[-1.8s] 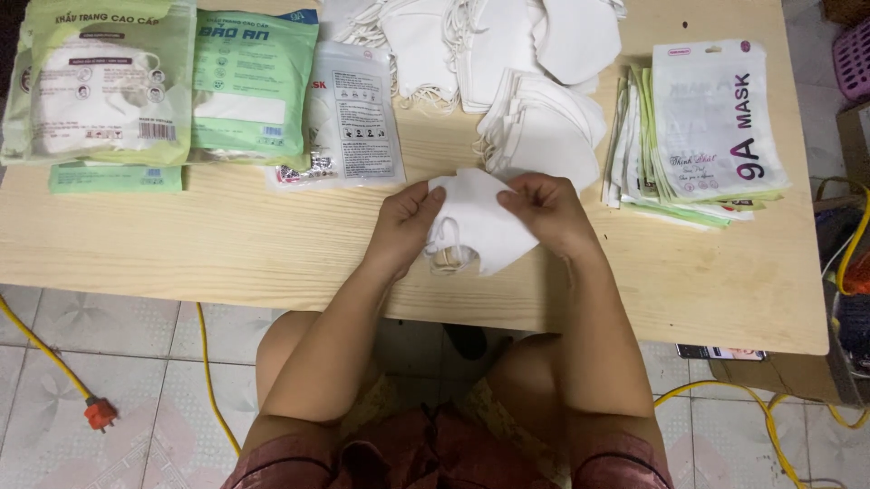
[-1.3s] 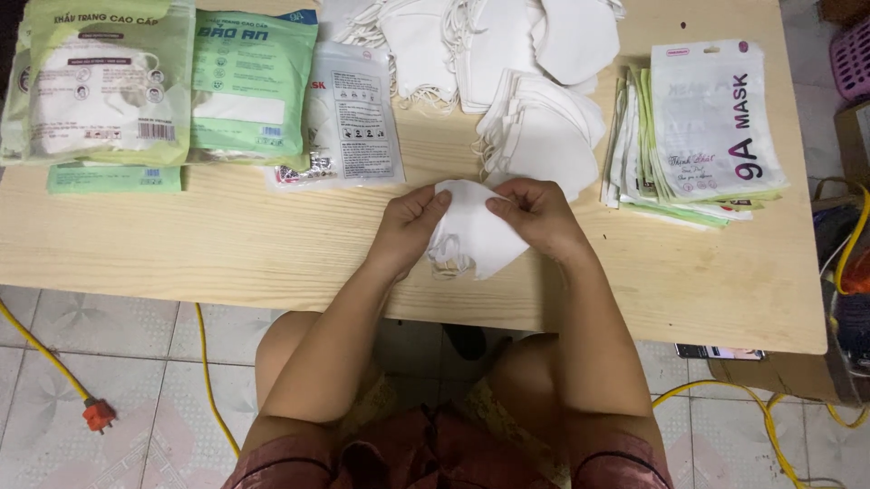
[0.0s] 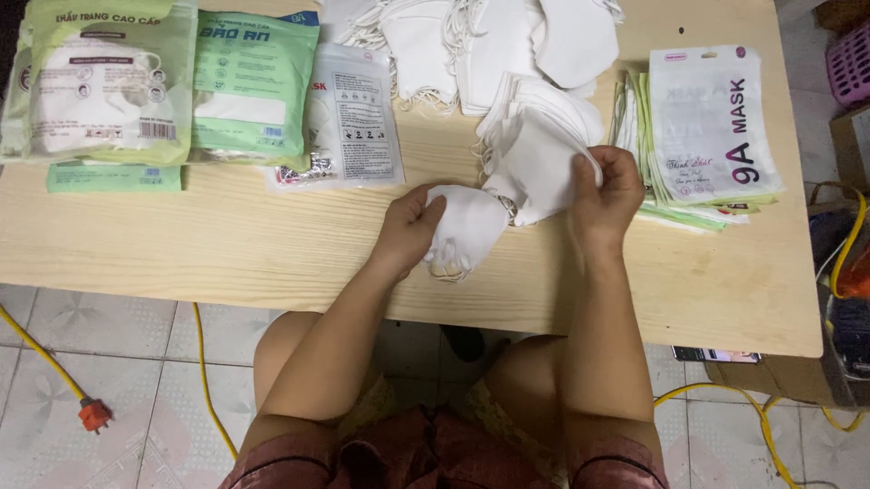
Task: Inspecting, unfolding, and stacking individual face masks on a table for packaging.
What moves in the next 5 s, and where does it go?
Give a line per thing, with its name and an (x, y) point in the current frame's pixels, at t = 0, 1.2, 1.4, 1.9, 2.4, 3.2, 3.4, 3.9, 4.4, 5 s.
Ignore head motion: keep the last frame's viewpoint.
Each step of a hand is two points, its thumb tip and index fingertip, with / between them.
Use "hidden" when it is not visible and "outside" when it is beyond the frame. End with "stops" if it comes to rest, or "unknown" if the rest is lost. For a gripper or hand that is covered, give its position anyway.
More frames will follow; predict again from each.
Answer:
white face mask: hidden (530, 169) (533, 170) (490, 225) (479, 226) hidden hidden hidden hidden hidden
white face mask: hidden hidden hidden hidden (543, 157) (543, 157) (543, 157) (543, 171) (505, 210) hidden
left hand: (442, 194)/(453, 183) (446, 190)/(457, 182) (442, 190)/(452, 181) (442, 190)/(452, 181) (435, 185)/(451, 183) (445, 190)/(455, 183) (446, 190)/(455, 182) (439, 201)/(435, 178) (437, 198)/(454, 195) (447, 193)/(455, 192)
right hand: (581, 155)/(592, 152) (541, 180)/(560, 162) (554, 169)/(570, 164) (497, 206)/(500, 198) (483, 203)/(489, 201) (559, 180)/(583, 162) (560, 179)/(579, 164) (568, 169)/(578, 159) (527, 199)/(540, 187) (540, 167)/(550, 158)

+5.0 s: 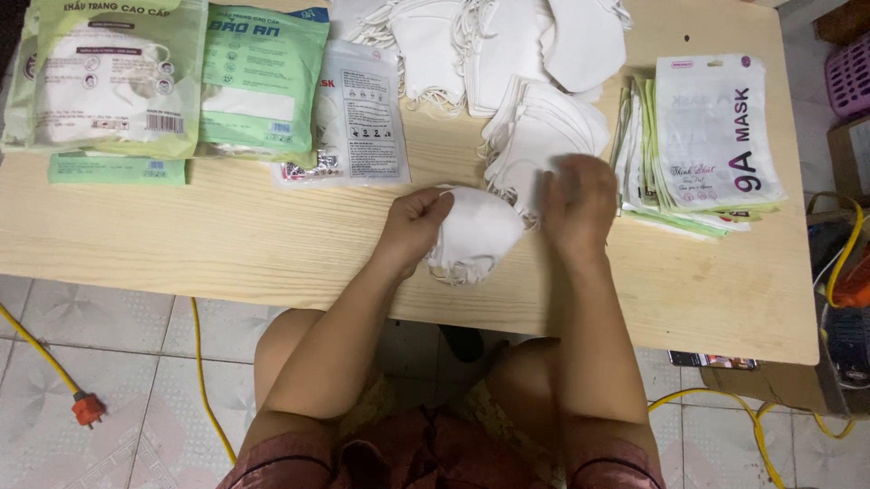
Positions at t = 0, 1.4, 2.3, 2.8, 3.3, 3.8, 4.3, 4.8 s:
white face mask: (537, 156) (485, 218) hidden hidden hidden hidden hidden hidden
white face mask: hidden (549, 150) (563, 162) (493, 219) (484, 224) hidden hidden hidden
white face mask: hidden hidden hidden hidden hidden (539, 162) (539, 165) (532, 193)
right hand: (545, 170)/(556, 161) (505, 196)/(512, 192) (610, 159)/(625, 156) (516, 196)/(522, 180) (500, 199)/(506, 192) (563, 175)/(581, 155) (567, 172)/(575, 170) (558, 174)/(573, 172)

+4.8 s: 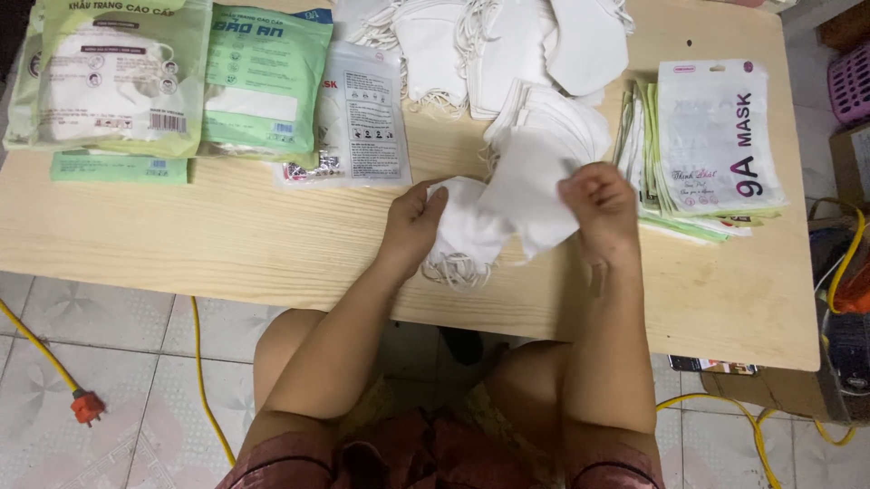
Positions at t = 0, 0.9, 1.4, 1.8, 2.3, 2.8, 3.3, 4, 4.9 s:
white face mask: hidden (540, 160) (546, 171) (482, 221) hidden hidden hidden hidden hidden
white face mask: hidden hidden hidden hidden (537, 155) (553, 160) (489, 215) hidden hidden
white face mask: hidden hidden hidden hidden hidden hidden hidden (541, 156) (546, 175)
left hand: (440, 187)/(453, 183) (452, 185)/(463, 189) (447, 183)/(458, 188) (446, 182)/(459, 192) (455, 189)/(459, 195) (458, 197)/(467, 190) (457, 189)/(464, 187) (454, 198)/(460, 190) (466, 209)/(468, 201)
right hand: (558, 176)/(574, 174) (551, 184)/(575, 160) (565, 175)/(582, 159) (492, 223)/(501, 192) (547, 179)/(569, 155) (568, 174)/(582, 171) (500, 219)/(501, 191) (543, 184)/(585, 144) (548, 182)/(573, 161)

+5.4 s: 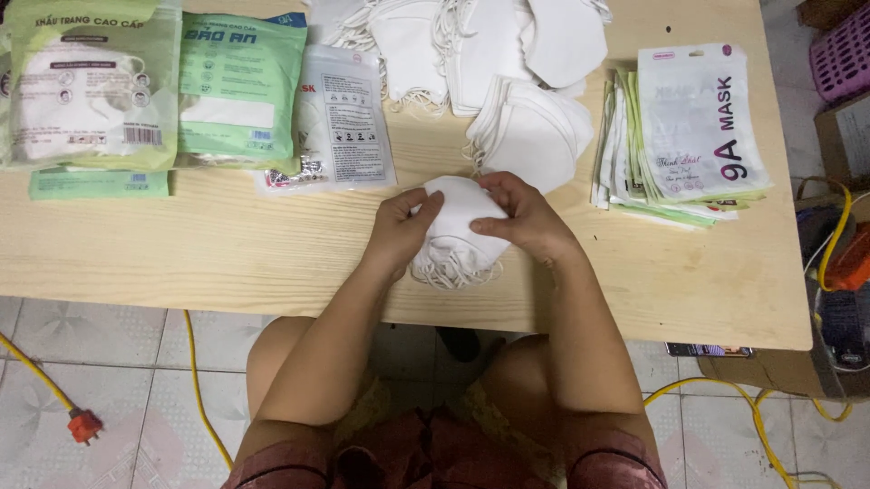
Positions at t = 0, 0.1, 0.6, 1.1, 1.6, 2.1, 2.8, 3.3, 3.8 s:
stack of white face masks: (458, 234) (455, 233) (447, 234) (440, 237) (455, 236) (519, 173) (495, 179) stops
small stack of white face masks: hidden hidden hidden (390, 159) (398, 163) (449, 212) (435, 216) (445, 228) (452, 218)
left hand: (440, 189)/(447, 196) (441, 191)/(444, 200) (442, 197)/(444, 195) (352, 168)/(355, 152) (356, 166)/(364, 155) (423, 189)/(433, 179) (413, 184)/(429, 181) (431, 191)/(449, 192) (423, 189)/(439, 190)
right hand: (470, 227)/(476, 183) (473, 226)/(478, 184) (466, 224)/(470, 185) (444, 239)/(463, 186) (459, 228)/(470, 195) (532, 169)/(552, 144) (485, 198)/(491, 190) (471, 200)/(477, 193) (526, 187)/(556, 150)

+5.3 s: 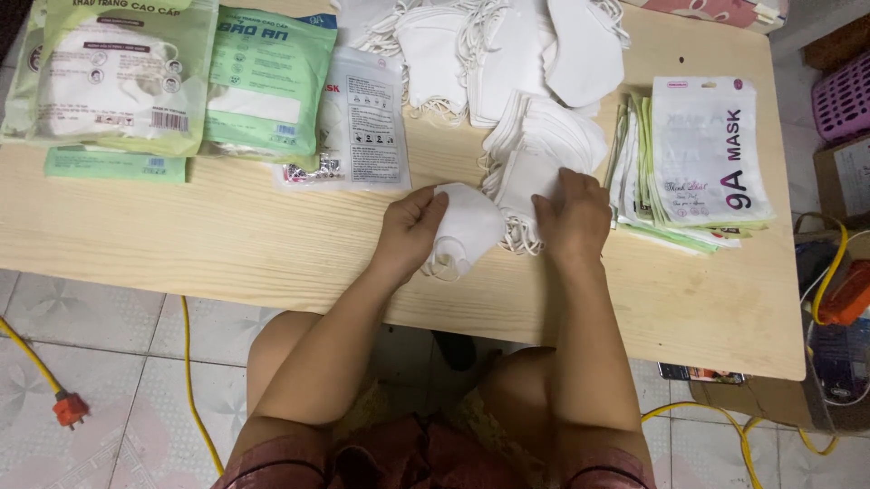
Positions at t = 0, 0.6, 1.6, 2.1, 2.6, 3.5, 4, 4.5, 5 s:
small stack of white face masks: (465, 225) (455, 220) (462, 227) (459, 226) (443, 225) (465, 229) (448, 230) (471, 233) (474, 230)
white face mask: hidden hidden (526, 187) (525, 191) (494, 225) hidden hidden hidden hidden
white face mask: hidden hidden hidden hidden hidden (524, 189) (504, 231) (476, 227) hidden
right hand: (539, 201)/(563, 172) (567, 177)/(580, 177) (539, 196)/(562, 172) (549, 179)/(552, 174) (508, 202)/(513, 193) (541, 194)/(555, 180) (512, 212)/(520, 202) (503, 197)/(513, 188) (555, 184)/(570, 177)

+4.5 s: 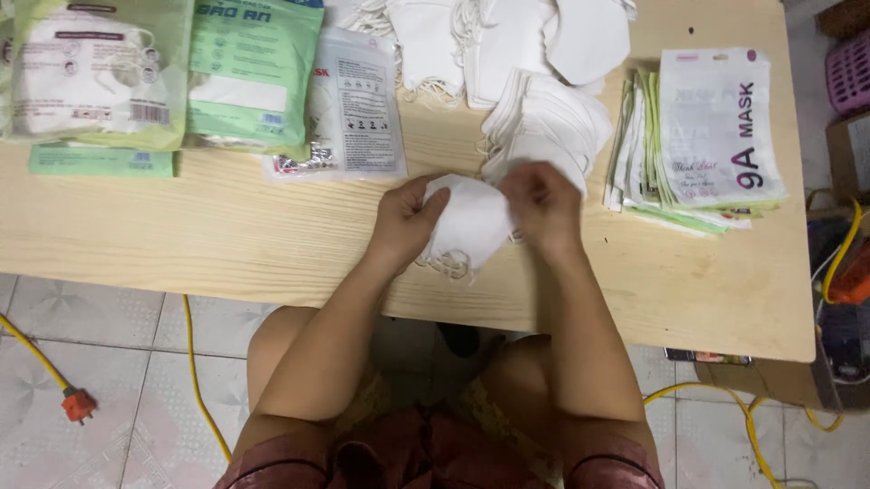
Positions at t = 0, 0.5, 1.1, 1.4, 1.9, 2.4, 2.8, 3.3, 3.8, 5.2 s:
white face mask: hidden (526, 179) (486, 219) (480, 223) hidden hidden hidden hidden hidden hidden
white face mask: hidden hidden hidden hidden (532, 174) (525, 176) (542, 186) (476, 224) hidden hidden
white face mask: hidden hidden hidden hidden hidden hidden hidden (543, 165) (526, 181) (478, 226)
right hand: (501, 182)/(511, 172) (555, 166)/(571, 159) (500, 198)/(504, 184) (487, 201)/(492, 190) (546, 181)/(570, 156) (543, 181)/(552, 175) (568, 180)/(596, 162) (483, 213)/(487, 189) (554, 177)/(567, 161) (542, 183)/(565, 161)

